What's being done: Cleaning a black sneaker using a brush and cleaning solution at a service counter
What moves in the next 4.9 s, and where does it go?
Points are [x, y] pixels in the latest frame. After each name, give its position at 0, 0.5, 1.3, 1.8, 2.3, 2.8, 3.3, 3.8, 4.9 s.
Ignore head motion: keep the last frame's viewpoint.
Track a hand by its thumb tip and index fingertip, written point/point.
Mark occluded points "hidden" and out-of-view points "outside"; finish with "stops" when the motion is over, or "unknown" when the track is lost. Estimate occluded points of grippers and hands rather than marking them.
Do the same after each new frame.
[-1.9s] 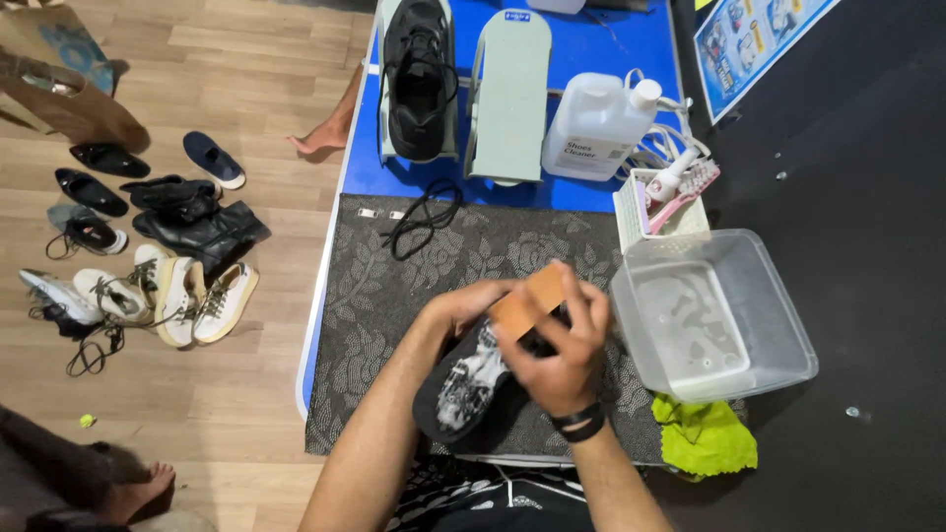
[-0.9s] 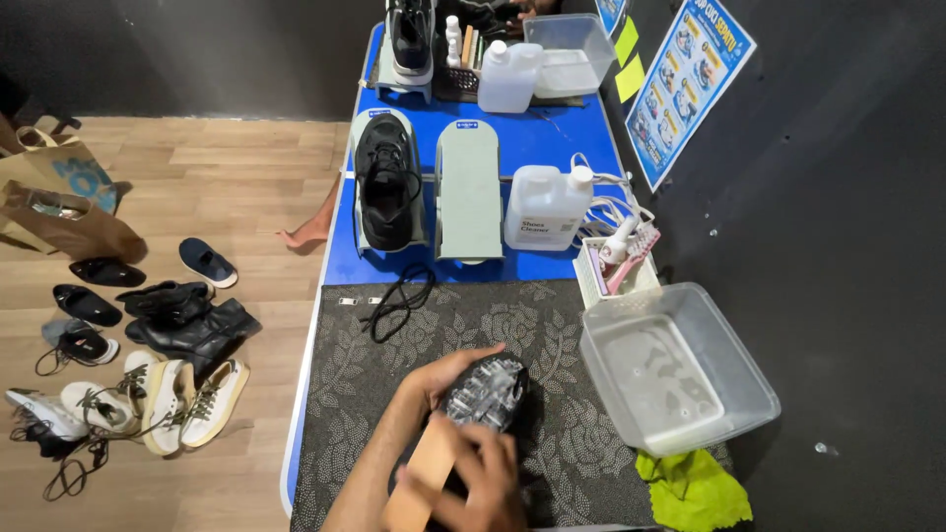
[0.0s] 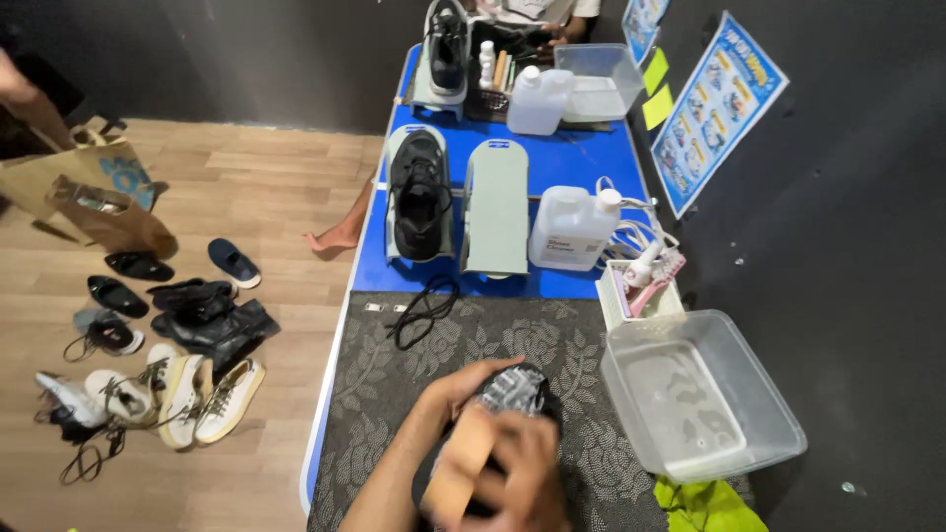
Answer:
black sneaker with soapy sole: [498, 406] [487, 409] [487, 420] [472, 443] [470, 432] [476, 430] [462, 447] stops
wooden scrub brush: [460, 464] [466, 460] [459, 480] [524, 428] [538, 379] [428, 497] [518, 403] [528, 378] [531, 415]
right hand: [444, 512]/[455, 457] [460, 466]/[499, 433] outside/[445, 477] [491, 457]/[518, 420] [511, 400]/[532, 366] outside/[401, 494] [484, 434]/[503, 403] [501, 403]/[515, 367] [499, 448]/[515, 409]

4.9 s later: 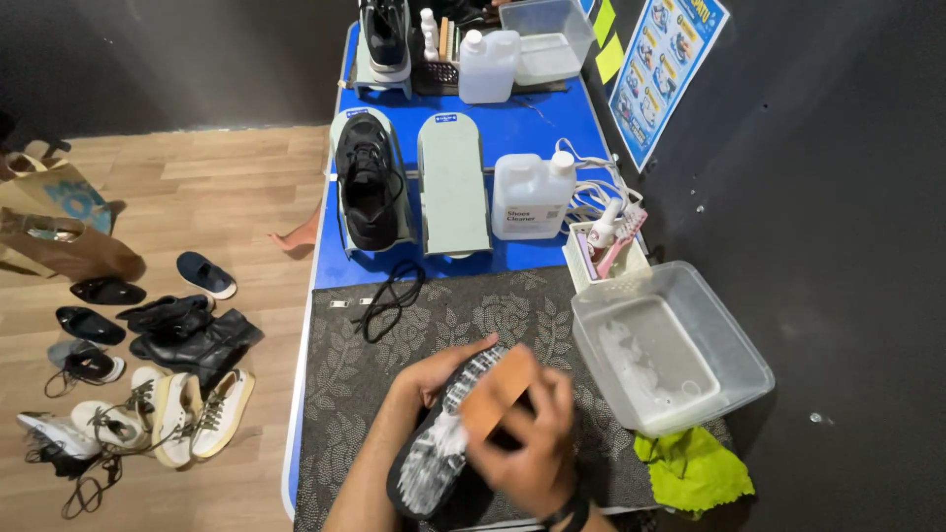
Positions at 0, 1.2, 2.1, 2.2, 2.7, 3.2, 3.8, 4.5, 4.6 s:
black sneaker with soapy sole: [446, 429] [465, 408] [444, 424] [457, 424] [468, 421] [462, 433] [458, 435] [457, 427] [467, 422]
wooden scrub brush: [498, 392] [444, 477] [471, 419] [502, 360] [427, 485] [497, 359] [481, 366] [483, 364] [497, 344]
left hand: [498, 338]/[501, 367] [494, 334]/[500, 365] [495, 335]/[497, 362] [490, 334]/[505, 362] [500, 339]/[497, 369] [489, 355]/[492, 365] [482, 367]/[492, 369] [497, 344]/[503, 357] [492, 354]/[501, 361]
right hand: [470, 428]/[480, 388] [440, 520]/[431, 486] [448, 467]/[460, 421] [475, 399]/[488, 354] [396, 502]/[424, 448] [476, 382]/[481, 344] [453, 404]/[463, 358] [466, 406]/[474, 369] [483, 366]/[495, 329]

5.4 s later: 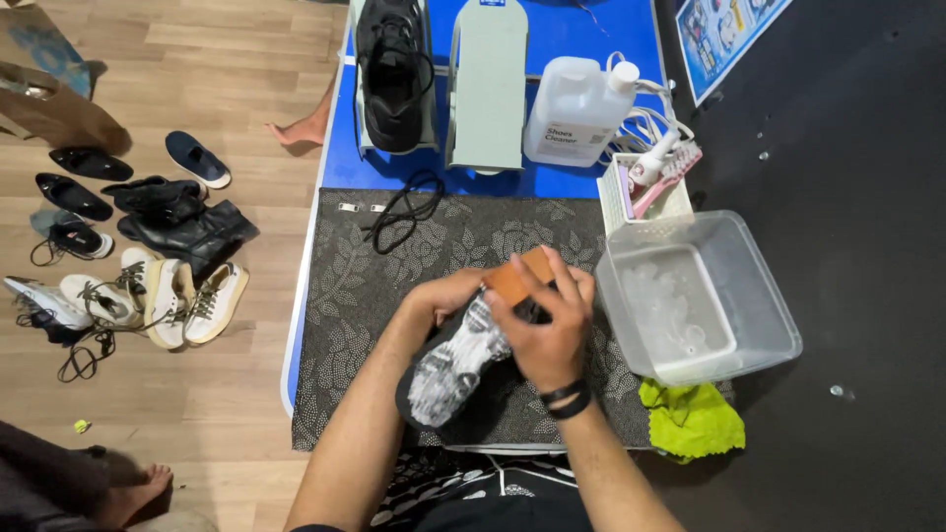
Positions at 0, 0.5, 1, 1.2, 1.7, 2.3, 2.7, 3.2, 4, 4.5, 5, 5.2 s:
black sneaker with soapy sole: [466, 350] [453, 367] [485, 332] [448, 371] [472, 329] [470, 337] [467, 342] [459, 338] [467, 345] [457, 368] [488, 327] [469, 354]
wooden scrub brush: [519, 276] [490, 314] [410, 395] [477, 317] [446, 387] [535, 306] [453, 421] [544, 289] [538, 284] [482, 310] [411, 396] [490, 299]
left hand: [505, 276]/[509, 290] [516, 273]/[528, 280] [526, 269]/[520, 300] [498, 308]/[522, 289] [523, 271]/[523, 297] [509, 272]/[523, 275] [512, 271]/[522, 285] [503, 297]/[512, 289] [528, 274]/[530, 288] [502, 298]/[499, 301] [510, 281]/[530, 274] [512, 278]/[515, 289]
right hand: [495, 298]/[511, 262] [462, 356]/[475, 322] [382, 439]/[380, 398] [452, 359]/[462, 322] [430, 453]/[485, 350] [507, 327]/[529, 299] [426, 455]/[435, 420] [520, 304]/[542, 274] [509, 305]/[528, 271] [454, 342]/[463, 313] [393, 441]/[381, 402] [463, 332]/[472, 297]

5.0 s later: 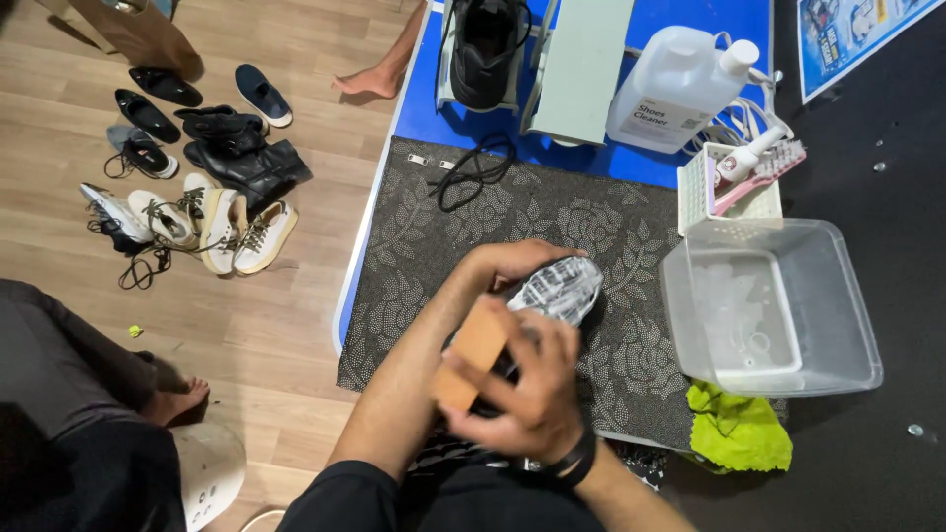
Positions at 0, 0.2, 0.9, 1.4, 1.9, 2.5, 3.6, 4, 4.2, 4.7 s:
black sneaker with soapy sole: [535, 303] [509, 327] [514, 326] [498, 328] [500, 322] stops
wooden scrub brush: [471, 355] [563, 272] [580, 283] [567, 287] [539, 352] [781, 285] [729, 314] [764, 306] [932, 286] outside
left hand: [567, 260]/[587, 257] [565, 258]/[565, 271] [573, 267]/[585, 277] [565, 271]/[575, 280] [575, 250]/[566, 274] [573, 249]/[563, 269] [579, 247]/[566, 276] [582, 248]/[568, 278] [577, 249]/[569, 277] [574, 249]/[567, 276]
right hand: [445, 395]/[445, 355] [528, 301]/[546, 266] [547, 302]/[568, 274] [531, 326]/[554, 289] [501, 397]/[520, 353] [743, 319]/[781, 266] [705, 350]/[724, 302] [733, 337]/[767, 281] [874, 327]/outside outside

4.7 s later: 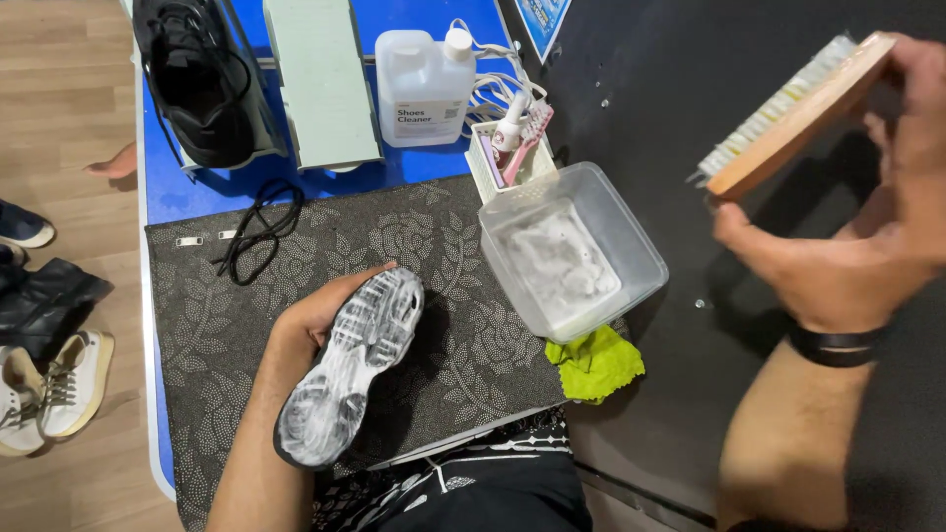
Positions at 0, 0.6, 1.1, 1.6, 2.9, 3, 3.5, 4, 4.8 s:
black sneaker with soapy sole: [349, 366] [353, 364] [354, 365] [355, 362] [360, 369] [358, 368] [367, 331] [352, 351] [343, 364]
wooden scrub brush: [795, 118] [693, 187] [574, 272] [661, 234] [352, 386] [369, 348] [327, 410] [337, 394] [378, 339]
left hand: [393, 265]/[401, 293] [398, 264]/[405, 292] [396, 267]/[406, 285] [397, 264]/[401, 291] [396, 266]/[415, 269] [400, 259]/[413, 280] [400, 261]/[409, 279] [396, 281]/[413, 268] [387, 300]/[399, 274]
right hand: [717, 192]/[888, 62] [654, 231]/[775, 143] [575, 287]/[583, 239] [644, 271]/[676, 235] [348, 427]/[342, 369] [368, 394]/[362, 339] [327, 465]/[308, 407] [337, 437]/[329, 373] [365, 383]/[375, 320]

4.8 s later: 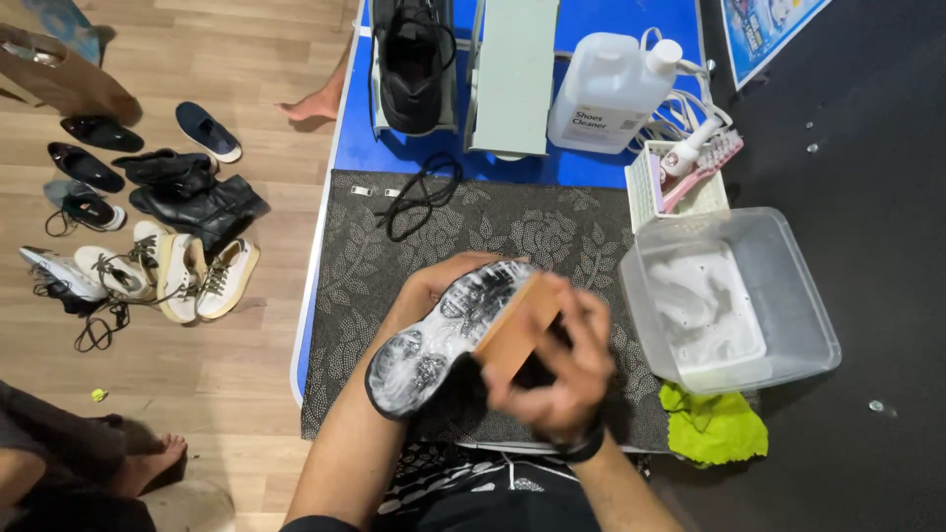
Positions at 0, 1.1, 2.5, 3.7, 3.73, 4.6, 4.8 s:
black sneaker with soapy sole: [448, 334] [471, 332] [446, 361] [484, 334] [485, 336] [511, 305] [512, 296]
wooden scrub brush: [519, 327] [524, 295] [491, 318] [423, 421] [429, 416] [450, 365] [458, 357]
left hand: [504, 287]/[520, 266] [524, 257]/[540, 249] [534, 269]/[541, 285] [531, 263]/[547, 267] [536, 260]/[549, 270] [528, 277]/[548, 260] [532, 265]/[545, 264]
right hand: [494, 364]/[524, 308] [493, 345]/[521, 293] [455, 363]/[483, 312] [414, 458]/[417, 404] [418, 457]/[420, 401] [430, 409]/[449, 361] [437, 404]/[444, 354]

